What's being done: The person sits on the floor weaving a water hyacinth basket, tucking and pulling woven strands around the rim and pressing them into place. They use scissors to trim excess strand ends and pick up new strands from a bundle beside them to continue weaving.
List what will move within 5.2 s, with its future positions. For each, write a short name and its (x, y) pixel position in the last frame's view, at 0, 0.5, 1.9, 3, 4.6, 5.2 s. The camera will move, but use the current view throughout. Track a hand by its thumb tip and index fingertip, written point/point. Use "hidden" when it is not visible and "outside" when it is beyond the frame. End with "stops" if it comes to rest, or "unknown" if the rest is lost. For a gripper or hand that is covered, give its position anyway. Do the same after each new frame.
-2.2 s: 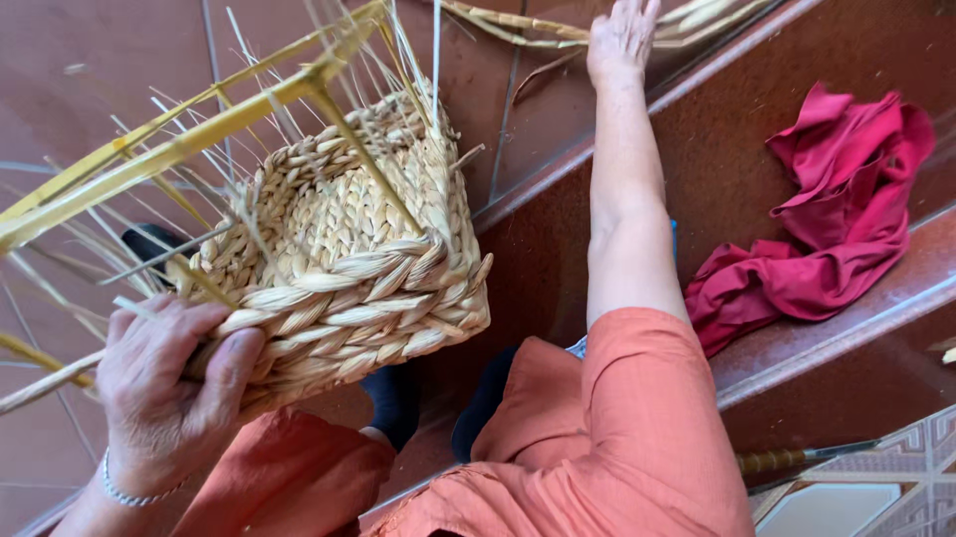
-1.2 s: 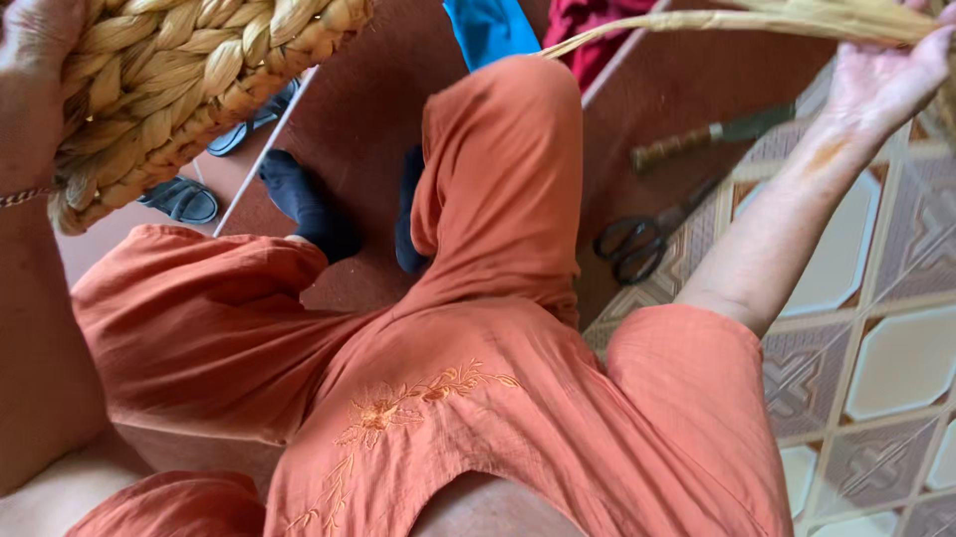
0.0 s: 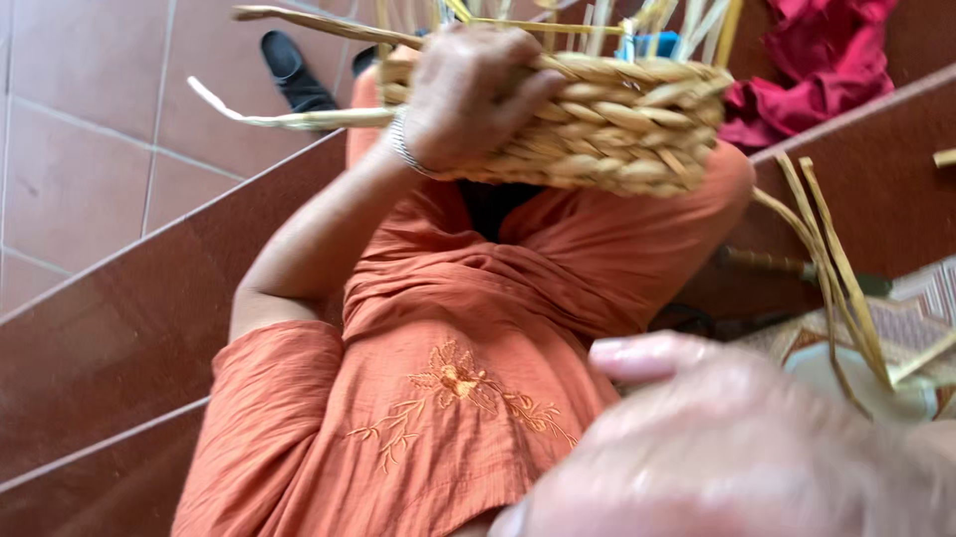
woven water hyacinth basket with yellow frame: (575, 104) (578, 100) (546, 138) (580, 134) (641, 120) (614, 103)
long single hyacinth strand: hidden hidden hidden hidden (845, 171) (574, 169)
left hand: (553, 80)/(528, 73) (574, 91)/(541, 84) (452, 211)/(462, 180) (423, 118)/(404, 121) (576, 193)/(590, 169) unknown

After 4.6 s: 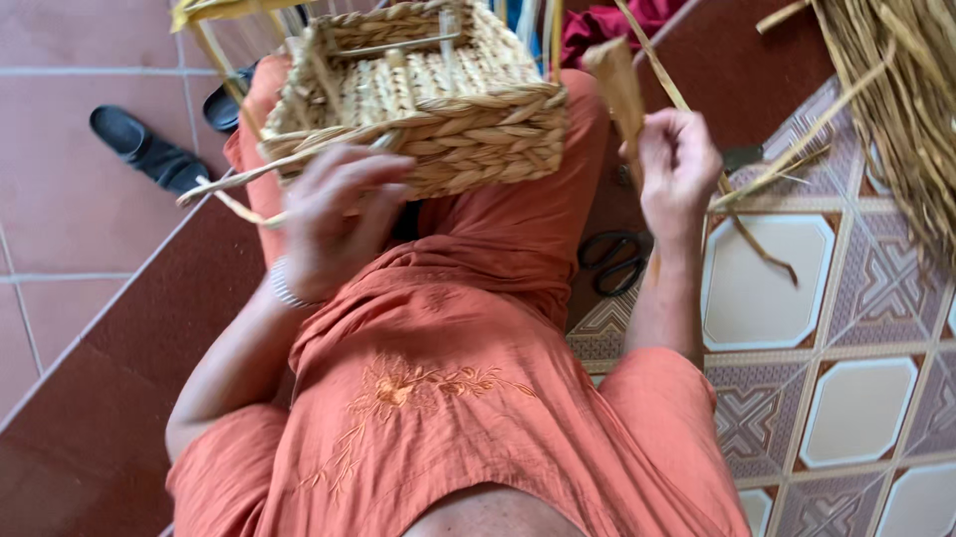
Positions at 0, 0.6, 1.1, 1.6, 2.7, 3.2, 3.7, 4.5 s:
woven water hyacinth basket with yellow frame: (418, 104) (403, 94) (388, 89) (407, 79) (383, 68) (406, 47) stops
long single hyacinth strand: (621, 97) (391, 163) (109, 243) (245, 231) (289, 103) (265, 75) (289, 78) (319, 126)
right hand: (643, 130)/(642, 134) (447, 109)/(448, 88) (413, 103)/(420, 101) (410, 126)/(423, 121) (397, 105)/(375, 82) (392, 76)/(383, 74) (389, 72)/(378, 67) (398, 62)/(409, 59)

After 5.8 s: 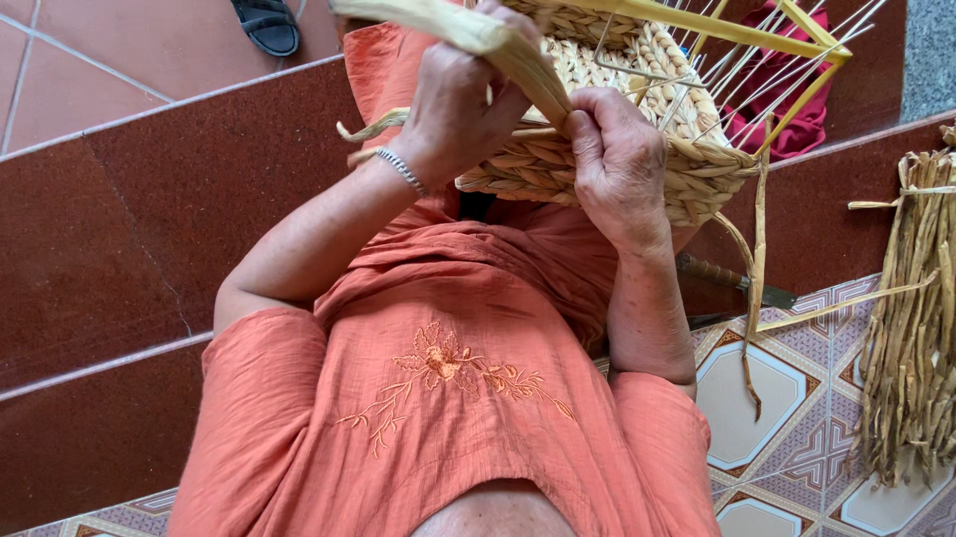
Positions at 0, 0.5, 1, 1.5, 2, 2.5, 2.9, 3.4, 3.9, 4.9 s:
woven water hyacinth basket with yellow frame: (605, 90) (617, 107) (614, 108) (617, 114) (630, 118) (623, 107) (630, 108) (632, 107) (636, 117) (618, 140)
long single hyacinth strand: (478, 33) (368, 120) (366, 79) (420, 114) (460, 134) (381, 119) (373, 115) (364, 123) (437, 148) hidden
left hand: (528, 64)/(525, 60) (503, 164)/(525, 136) (471, 136)/(460, 130) (474, 196)/(443, 159) (470, 99)/(468, 88) (489, 89)/(503, 38) (491, 66)/(499, 29) (472, 68)/(482, 59) (411, 39)/(418, 71) (482, 120)/(475, 57)
right hand: (571, 111)/(569, 106) (548, 106)/(547, 111) (535, 102)/(549, 121) (524, 103)/(536, 100) (509, 113)/(517, 106) (517, 83)/(516, 62) (490, 97)/(512, 90) (511, 72)/(525, 70) (704, 165)/(823, 115) (646, 201)/(729, 178)

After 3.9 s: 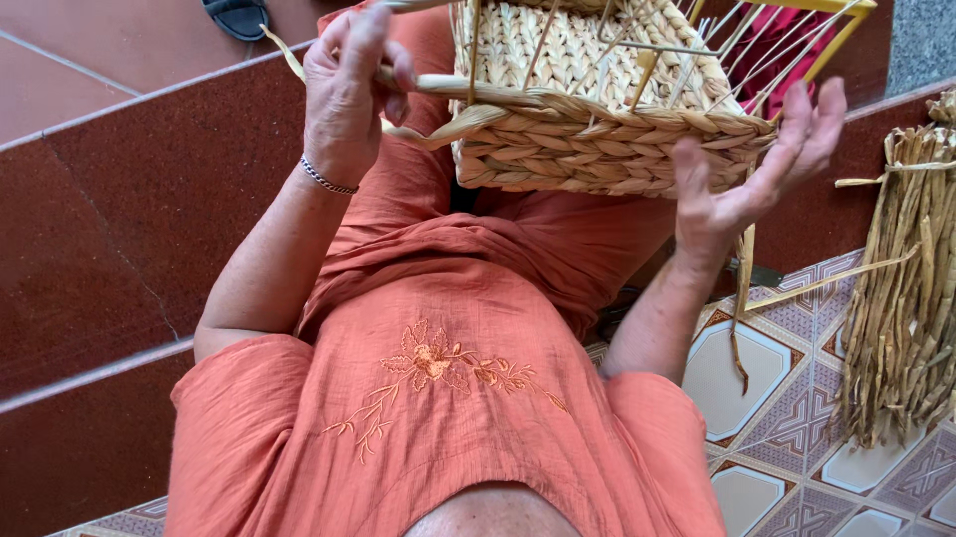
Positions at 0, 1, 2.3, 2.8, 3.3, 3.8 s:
woven water hyacinth basket with yellow frame: (605, 97) (587, 121) (586, 107) (585, 108) (595, 108) (608, 117)
long single hyacinth strand: (403, 131) hidden (333, 67) (326, 65) (305, 82) (259, 76)
left hand: (369, 15)/(379, 50) (448, 102)/(437, 34) (465, 129)/(435, 100) (468, 123)/(437, 95) (439, 95)/(435, 82) (391, 97)/(375, 83)
right hand: (675, 145)/(791, 92) (617, 183)/(699, 159) (591, 95)/(600, 90) (598, 109)/(603, 111) (598, 118)/(623, 104) (483, 102)/(477, 80)

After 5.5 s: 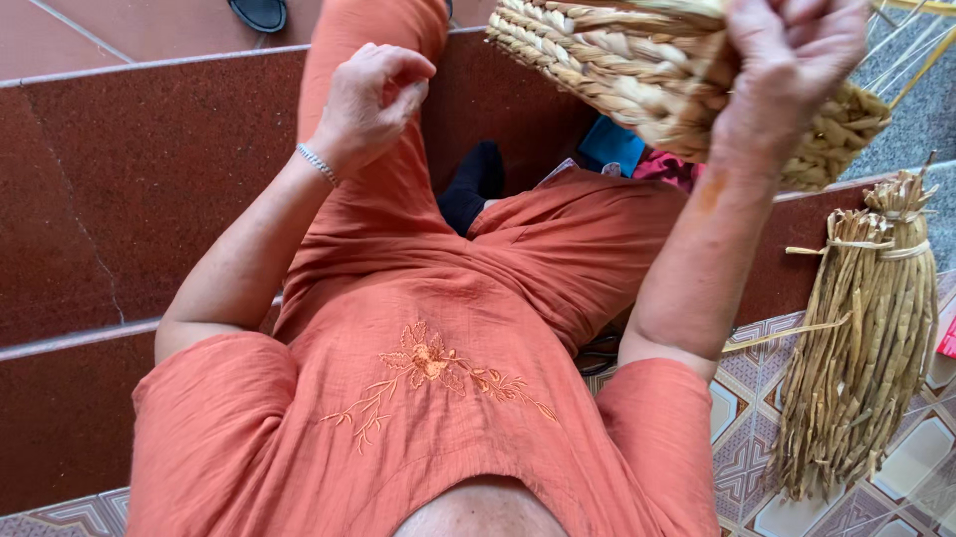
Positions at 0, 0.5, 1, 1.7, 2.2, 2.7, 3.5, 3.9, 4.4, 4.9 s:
woven water hyacinth basket with yellow frame: (672, 75) (543, 52) (501, 100) (481, 96) (481, 94) (492, 98) (481, 94) (485, 106) (478, 101) (447, 99)
black scissors: (597, 355) (597, 355) (597, 355) (597, 355) (597, 355) (597, 355) (597, 355) (597, 355) (597, 355) (571, 358)
long single hyacinth strand: hidden (595, 202) (531, 239) (516, 246) (521, 242) (526, 239) (516, 229) (514, 230) (496, 223) (467, 219)
left hand: (421, 85)/(426, 70) outside (351, 54)/(318, 4) (611, 157)/(609, 151) (654, 101)/(645, 105) (589, 167)/(633, 130) (513, 165)/(509, 157) (488, 192)/(469, 171) (565, 134)/(570, 119) (526, 112)/(521, 116)
right hand: (739, 3)/(784, 19) (736, 86)/(751, 66) (667, 150)/(667, 133) (659, 154)/(658, 148) (654, 151)/(653, 147) (645, 147)/(641, 143) (646, 140)/(658, 140) (641, 143)/(656, 146) (670, 270)/(675, 272) (557, 350)/(572, 363)

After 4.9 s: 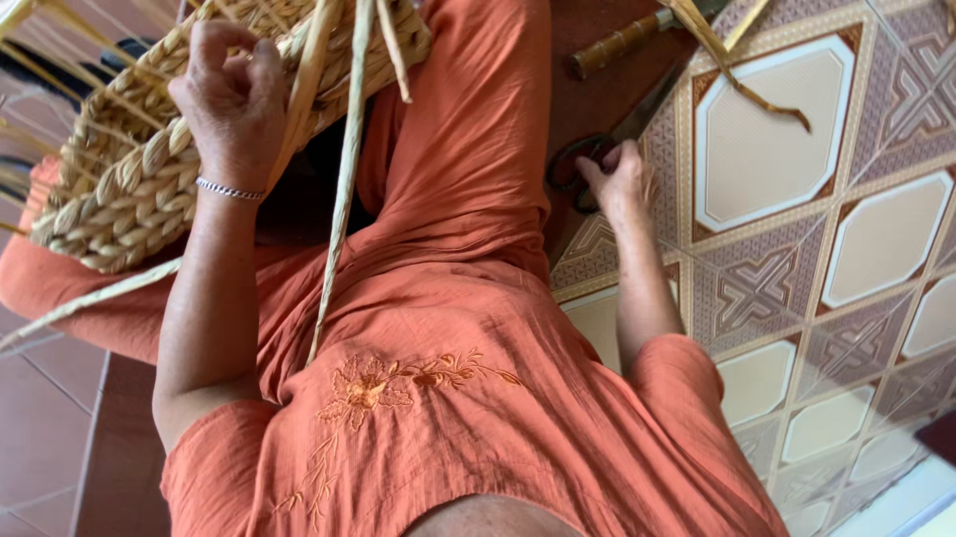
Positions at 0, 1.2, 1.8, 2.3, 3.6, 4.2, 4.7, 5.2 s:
woven water hyacinth basket with yellow frame: (187, 134) (199, 98) (205, 76) hidden (181, 107) (199, 91) (195, 98) (197, 99)
black scissors: (605, 157) (383, 46) (381, 39) outside (544, 184) stops
long single hyacinth strand: (344, 186) (374, 149) (373, 121) hidden (257, 18) outside (159, 78) (223, 137)
left hand: (256, 41)/(254, 53) outside outside unknown
right hand: (586, 163)/(613, 159) (444, 97)/outside (449, 70)/outside (645, 16)/outside outside outside outside outside

